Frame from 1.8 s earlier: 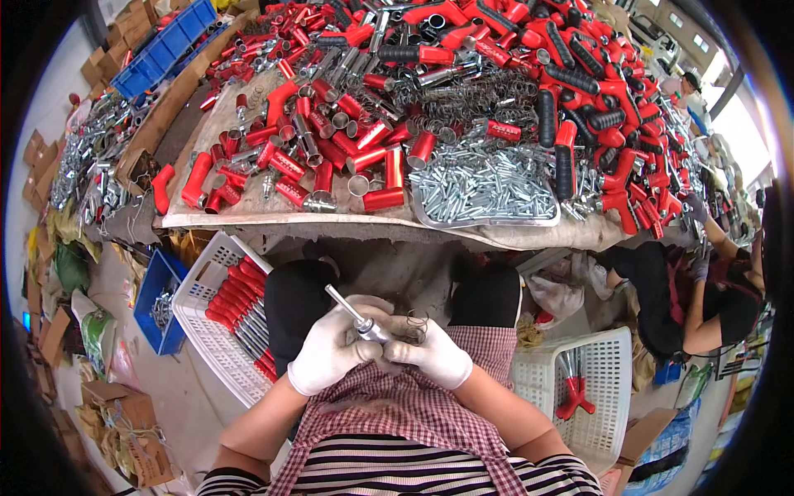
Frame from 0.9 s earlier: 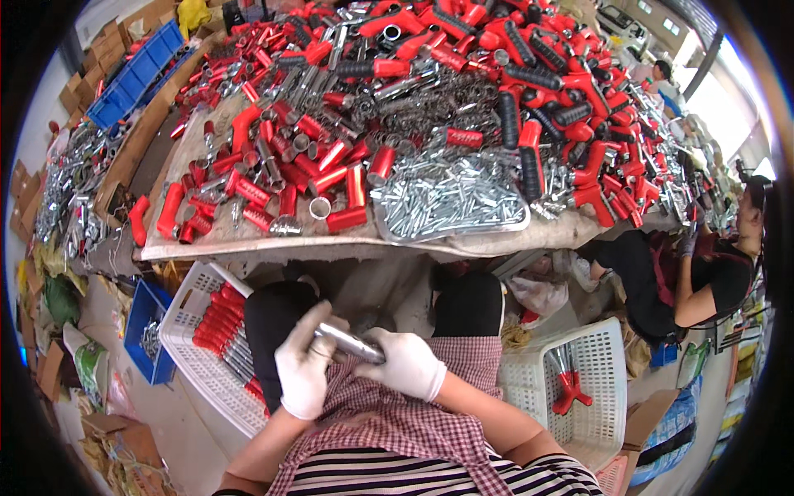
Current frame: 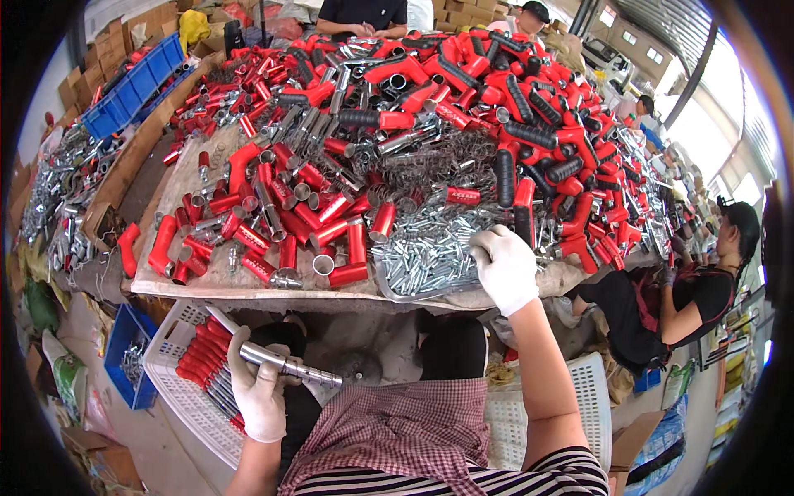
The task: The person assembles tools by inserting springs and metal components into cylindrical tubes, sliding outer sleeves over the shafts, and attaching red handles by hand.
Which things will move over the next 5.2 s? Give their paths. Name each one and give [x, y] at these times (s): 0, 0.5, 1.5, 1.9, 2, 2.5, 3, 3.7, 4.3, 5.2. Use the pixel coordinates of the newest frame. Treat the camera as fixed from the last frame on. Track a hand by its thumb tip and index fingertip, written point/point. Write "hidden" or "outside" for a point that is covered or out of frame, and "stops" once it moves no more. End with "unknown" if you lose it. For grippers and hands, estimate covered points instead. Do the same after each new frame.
inner steel barrel with rod: [290, 366] [283, 369] [255, 351] [231, 355] [259, 360] [307, 386] [299, 383] [279, 373] [259, 372] [285, 377]
outer steel tube: hidden hidden hidden [354, 290] [374, 381] [357, 406] [342, 406] [330, 404] [311, 401] [325, 404]
small steel pin: hidden hidden hidden hidden hidden hidden hidden [431, 256] [336, 400] [341, 402]
left hand: [270, 359]/[246, 331] [262, 363]/[238, 332] [235, 345]/[219, 327] [210, 348]/[190, 327] [235, 354]/[212, 325] [288, 382]/[282, 353] [275, 355]/[307, 368] [266, 346]/[288, 354] [245, 344]/[262, 349] [271, 354]/[286, 360]
right hand: [476, 248]/[474, 244] [547, 219]/[548, 215] [317, 116]/[316, 117] [376, 310]/[377, 278] [390, 401]/[394, 380] [380, 410]/[376, 410] [362, 379]/[349, 398] [434, 254]/[439, 253] [350, 405]/[352, 399] [340, 413]/[345, 392]

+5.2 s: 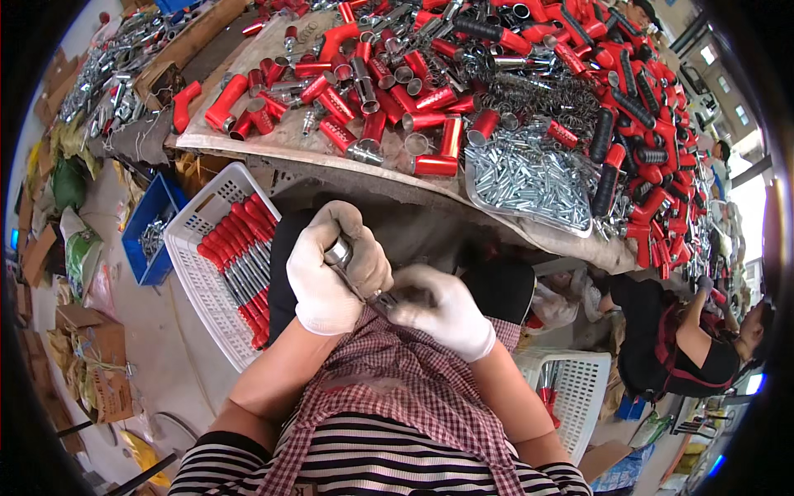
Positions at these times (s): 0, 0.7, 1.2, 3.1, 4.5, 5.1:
inner steel barrel with rod: [339, 254] [275, 255] [229, 278] [339, 269] [322, 251] [341, 239]
outer steel tube: [375, 298] [366, 266] [313, 263] [396, 284] [392, 248] [401, 244]
red cylindrical sleeve: [337, 134] [337, 134] [328, 119] [443, 290] [448, 242] [456, 246]
firing pin with thin spring: hidden hidden hidden hidden [595, 204] [491, 255]
left hand: [334, 222]/[353, 230] [322, 256]/[354, 255] [262, 265]/[290, 256] [372, 261]/[396, 262] [369, 235]/[394, 225] [377, 222]/[406, 224]
right hand: [385, 314]/[394, 292] [435, 208]/[435, 190] [326, 132]/[340, 111] [574, 184]/[576, 189] [588, 199]/[590, 192] [510, 259]/[514, 255]

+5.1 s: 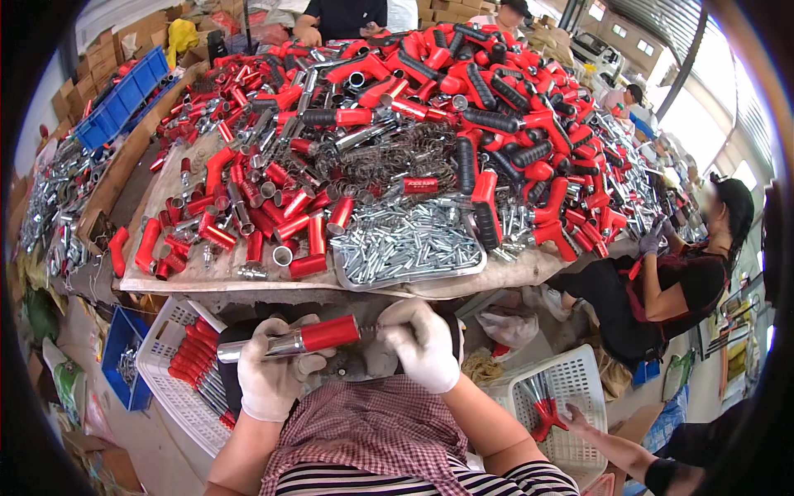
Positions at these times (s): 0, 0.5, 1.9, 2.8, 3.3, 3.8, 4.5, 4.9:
inner steel barrel with rod: [236, 352] [251, 354] [194, 369] [212, 286] [224, 354] hidden hidden [297, 313]
outer steel tube: [283, 345] [280, 346] [234, 386] [259, 338] [278, 366] [262, 415] [299, 370] [319, 346]
red cylindrical sleeve: [329, 334] [317, 331] [274, 397] [297, 386] [334, 377] [293, 412] [304, 408] [343, 383]
red handle with black grip: [485, 206] [485, 206] [323, 414] [344, 405] [400, 377] [351, 395] [361, 381] [367, 413]
stepped steel nozzle: [207, 255] [207, 255] [207, 255] [207, 255] [207, 255] [207, 255] [207, 255] [217, 282]
firing pin with thin spring: [368, 330] [360, 316] hidden hidden hidden hidden hidden hidden
left hand: [256, 334]/[285, 327] [254, 334]/[274, 322] [208, 355]/[220, 362] [177, 321]/[215, 275] [184, 386]/[220, 336] [282, 438]/[284, 406] [288, 419]/[287, 409] [238, 268]/[230, 251]
right hand: [389, 327]/[390, 322] [461, 246]/[483, 216] [322, 415]/[300, 395] [335, 405]/[334, 376] [365, 404]/[351, 374] [337, 405]/[323, 377] [355, 415]/[321, 395] [318, 360]/[308, 355]

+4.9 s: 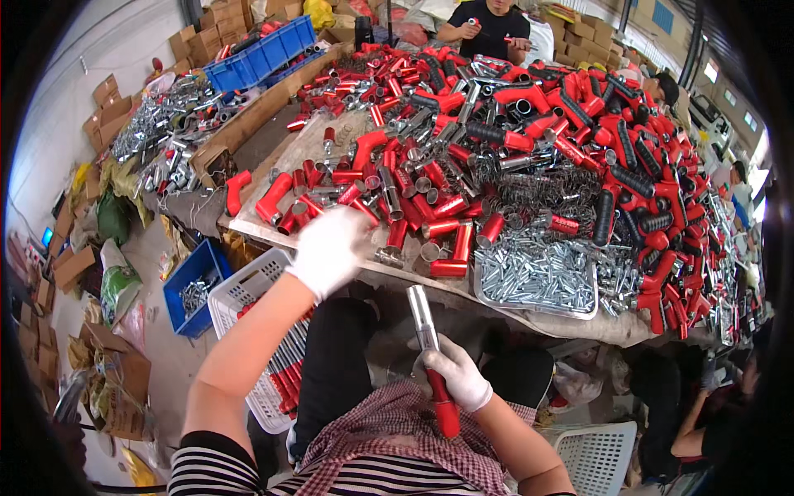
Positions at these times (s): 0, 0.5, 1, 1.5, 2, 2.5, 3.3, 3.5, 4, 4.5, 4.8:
inner steel barrel with rod: [419, 308] [383, 318] [406, 329] [428, 338] [411, 338] [418, 359] [411, 388] [417, 388] [435, 396] hidden hidden
outer steel tube: [429, 345] [403, 341] [416, 350] [429, 359] [421, 355] [434, 375] [435, 395] [437, 397] [456, 405] [463, 389] [466, 387]
red handle with black grip: [448, 419] [475, 377] [433, 421] [430, 410] [455, 401] [483, 390] [502, 392] [505, 388] [513, 389] [408, 411] [398, 419]
stepped steel nozzle: [347, 255] [362, 300] [401, 350] [426, 318] [399, 315] hidden hidden hidden hidden hidden hidden
short steel cap: hidden hidden hidden hidden [346, 221] [385, 339] [396, 383] [408, 381] [445, 374] [488, 363] hidden
left hand: [374, 247]/[368, 229] [349, 285]/[357, 290] [394, 326]/[408, 338] [345, 219]/[344, 211] [351, 231]/[343, 213] [386, 359]/[392, 318] [394, 400]/[401, 355] [389, 398]/[398, 373] [419, 411]/[422, 386] [414, 440]/[417, 343] [388, 429]/[403, 395]
right hand: [426, 357]/[413, 349] [392, 352]/[399, 325] [393, 374]/[392, 353] [424, 374]/[420, 364] [408, 367]/[414, 340] [415, 381]/[420, 353] [422, 406]/[428, 387] [422, 404]/[430, 382] [438, 411]/[451, 388] [473, 395]/[457, 381] [504, 351]/[492, 360]

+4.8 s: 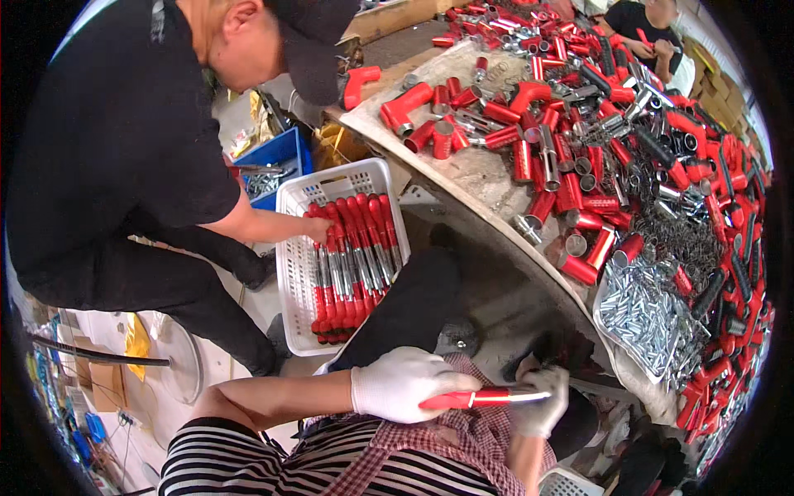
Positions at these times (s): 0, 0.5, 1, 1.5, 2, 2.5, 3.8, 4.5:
red cylindrical sleeve: [491, 397] hidden hidden hidden hidden [440, 319] hidden hidden
red handle with black grip: [444, 401] [451, 379] [443, 377] [472, 358] [489, 342] [523, 307] hidden hidden
left hand: [439, 415]/[474, 386] [457, 390]/[476, 362] [458, 385]/[473, 357] [467, 372]/[472, 350] [476, 367]/[473, 352] [431, 356]/[428, 295] [321, 273]/[311, 265] [329, 286]/[334, 271]
right hand: [566, 372]/[554, 376] [458, 342]/[451, 343] [441, 346]/[439, 348] [486, 332]/[474, 331] [488, 330]/[488, 342] [555, 261]/[507, 225] [483, 349]/[478, 344] [481, 353]/[476, 350]

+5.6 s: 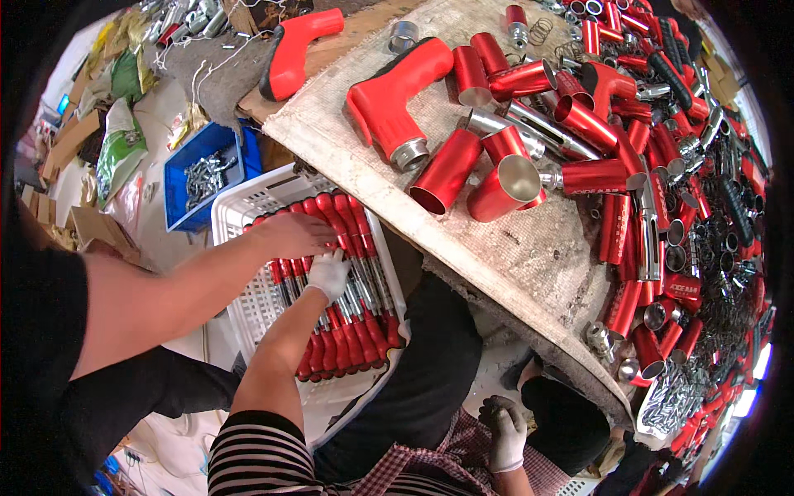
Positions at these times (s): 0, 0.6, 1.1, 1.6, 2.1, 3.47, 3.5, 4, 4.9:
shiny steel tube: hidden hidden hidden hidden hidden [637, 186] [657, 256] [573, 396] [599, 387]
left hand: [341, 276]/[342, 270] [355, 274]/[358, 265] [346, 375]/[341, 368] [377, 377]/[371, 356] [370, 393]/[368, 367] [641, 167]/[616, 144] [671, 227]/[652, 201] [686, 176]/[667, 136] [605, 88]/[588, 65]
right hand: [501, 412]/[493, 402] [506, 410]/[500, 401] [515, 419]/[507, 409] unknown

